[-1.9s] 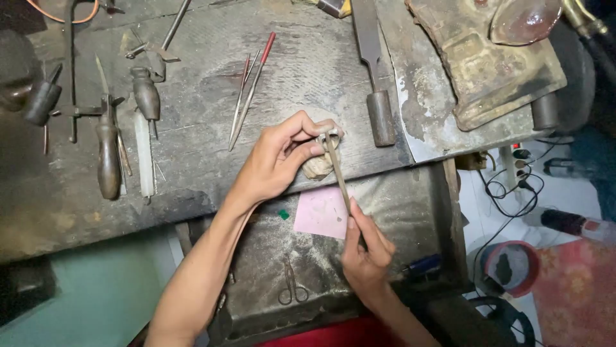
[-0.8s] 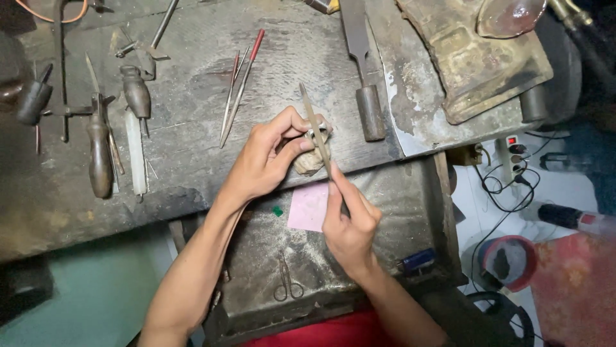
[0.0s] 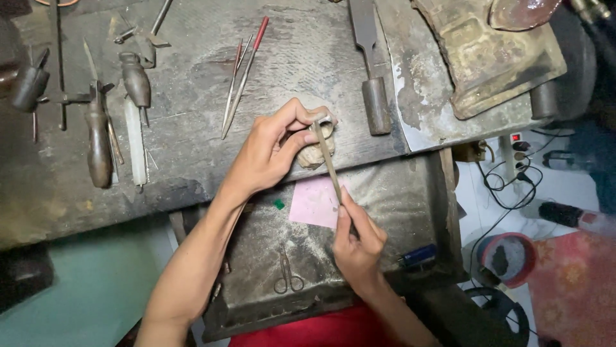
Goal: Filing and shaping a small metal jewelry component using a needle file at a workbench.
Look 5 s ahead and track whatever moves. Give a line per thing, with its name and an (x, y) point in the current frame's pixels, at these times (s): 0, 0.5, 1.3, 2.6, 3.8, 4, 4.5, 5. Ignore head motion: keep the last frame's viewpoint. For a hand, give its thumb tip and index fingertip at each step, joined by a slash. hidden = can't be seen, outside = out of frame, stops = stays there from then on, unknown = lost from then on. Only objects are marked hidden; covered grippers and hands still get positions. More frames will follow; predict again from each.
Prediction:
slender steel needle file: (331, 170) (331, 160) (330, 167) (320, 127) (331, 152) (316, 108) (317, 117) (321, 133)
right hand: (343, 210)/(342, 194) (342, 201)/(342, 184) (343, 212)/(343, 193) (337, 182)/(334, 163) (347, 196)/(345, 176) (338, 164)/(335, 142) (338, 174)/(336, 155) (340, 185)/(336, 168)

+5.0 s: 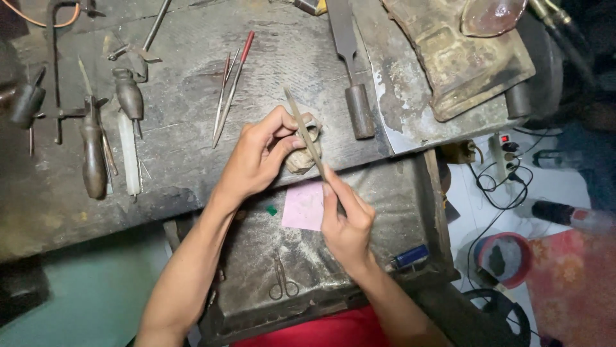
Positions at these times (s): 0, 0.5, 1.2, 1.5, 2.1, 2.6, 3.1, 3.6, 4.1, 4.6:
slender steel needle file: (307, 137) (312, 149) (318, 155) (322, 170) (324, 174) (323, 163) (322, 154) (319, 147) (316, 136) (314, 129)
left hand: (311, 136)/(302, 135) (312, 136)/(302, 131) (307, 138)/(300, 134) (304, 137)/(288, 140) (305, 137)/(298, 134) stops
right hand: (327, 186)/(322, 169) (328, 193)/(324, 175) (334, 196)/(331, 178) (330, 208)/(334, 189) (337, 208)/(334, 193) (337, 202)/(335, 187) (339, 196)/(335, 178) (333, 189)/(330, 174) (333, 183)/(330, 166) (332, 176)/(328, 159)

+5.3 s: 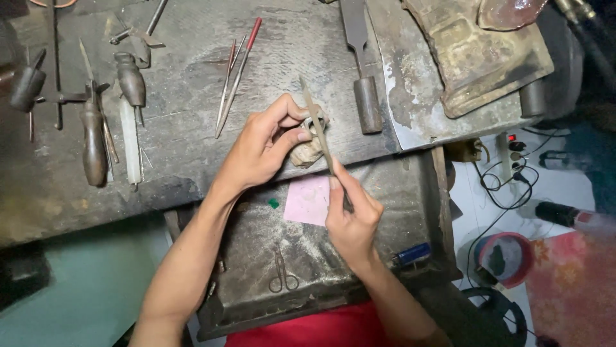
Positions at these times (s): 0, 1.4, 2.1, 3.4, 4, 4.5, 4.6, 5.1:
slender steel needle file: (319, 129) (318, 136) (315, 124) (314, 121) (325, 154) (324, 165) (323, 153) (322, 133)
left hand: (307, 132)/(300, 127) (311, 131)/(304, 126) (309, 132)/(301, 127) (321, 128)/(308, 123) (316, 131)/(301, 128) (314, 133)/(299, 130) stops
right hand: (336, 182)/(332, 163) (334, 186)/(332, 166) (333, 175)/(330, 157) (333, 174)/(330, 157) (340, 196)/(339, 180) (339, 202)/(337, 186) (340, 194)/(338, 180) (340, 179)/(338, 166)

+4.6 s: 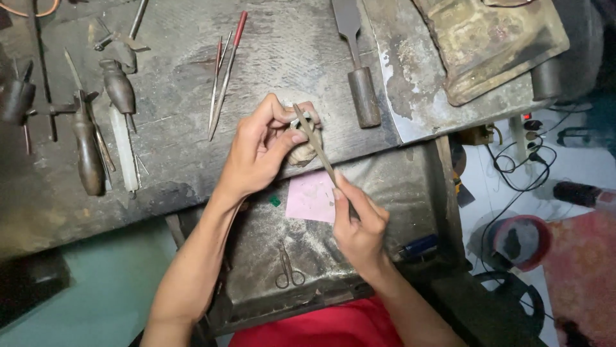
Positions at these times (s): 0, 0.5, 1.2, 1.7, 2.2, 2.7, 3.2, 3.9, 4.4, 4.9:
slender steel needle file: (319, 150) (317, 129) (303, 107) (304, 113) (311, 126) (316, 133) (318, 138) (304, 102) (303, 100) (302, 96)
right hand: (339, 192)/(336, 178) (337, 177)/(335, 163) (332, 165)/(325, 148) (331, 171)/(326, 156) (338, 182)/(333, 164) (341, 184)/(336, 168) (342, 188)/(337, 170) (336, 159)/(329, 141) (334, 154)/(328, 139) (334, 153)/(327, 136)

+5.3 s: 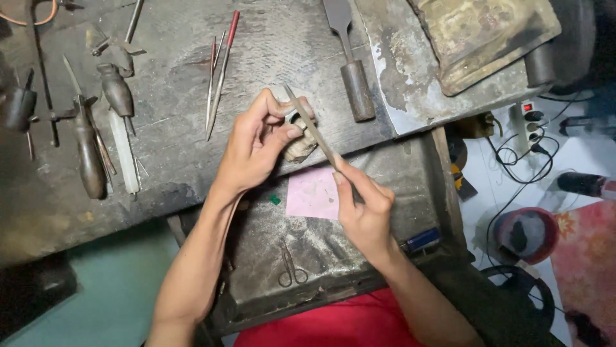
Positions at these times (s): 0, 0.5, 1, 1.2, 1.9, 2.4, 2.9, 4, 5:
slender steel needle file: (315, 132) (313, 129) (311, 132) (289, 97) (321, 153) (323, 157) (323, 159) (338, 158) (349, 154)
silver metal ring: (297, 119) (299, 120) (297, 120) (298, 122) (299, 118) (300, 117) (299, 119) (313, 152) (302, 118)
left hand: (305, 125)/(289, 121) (301, 126)/(287, 122) (305, 124)/(290, 120) (297, 127)/(286, 122) (304, 126)/(289, 122) (307, 127)/(292, 121) (305, 126)/(291, 120) (311, 153)/(291, 138) (301, 129)/(304, 103)
right hand: (338, 178)/(332, 163) (339, 174)/(334, 158) (336, 176)/(331, 161) (323, 152)/(316, 137) (344, 193)/(339, 178) (346, 193)/(341, 176) (345, 197)/(340, 182) (356, 206)/(356, 188) (364, 200)/(372, 177)

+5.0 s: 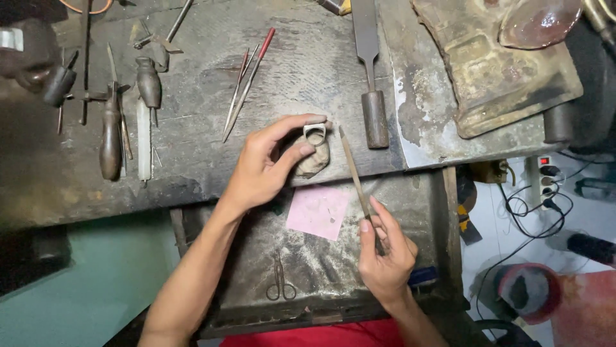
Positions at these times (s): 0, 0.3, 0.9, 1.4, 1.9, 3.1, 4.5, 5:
slender steel needle file: (355, 176) (360, 171) (353, 190) (344, 180) (343, 179) (327, 124) (339, 152) (335, 139)
silver metal ring: (315, 134) (328, 141) (331, 144) stops
left hand: (312, 145)/(319, 120) (329, 154)/(340, 131) (322, 152)/(336, 133) (319, 149)/(336, 139) (320, 148)/(335, 138) (325, 151)/(336, 146) (325, 151)/(341, 141) (326, 151)/(344, 139)
right hand: (363, 224)/(374, 202) (369, 222)/(376, 200) (364, 218)/(364, 203) (359, 219)/(354, 204) (360, 218)/(355, 204) (352, 176)/(346, 162) (356, 197)/(352, 182) (353, 189)/(350, 175)

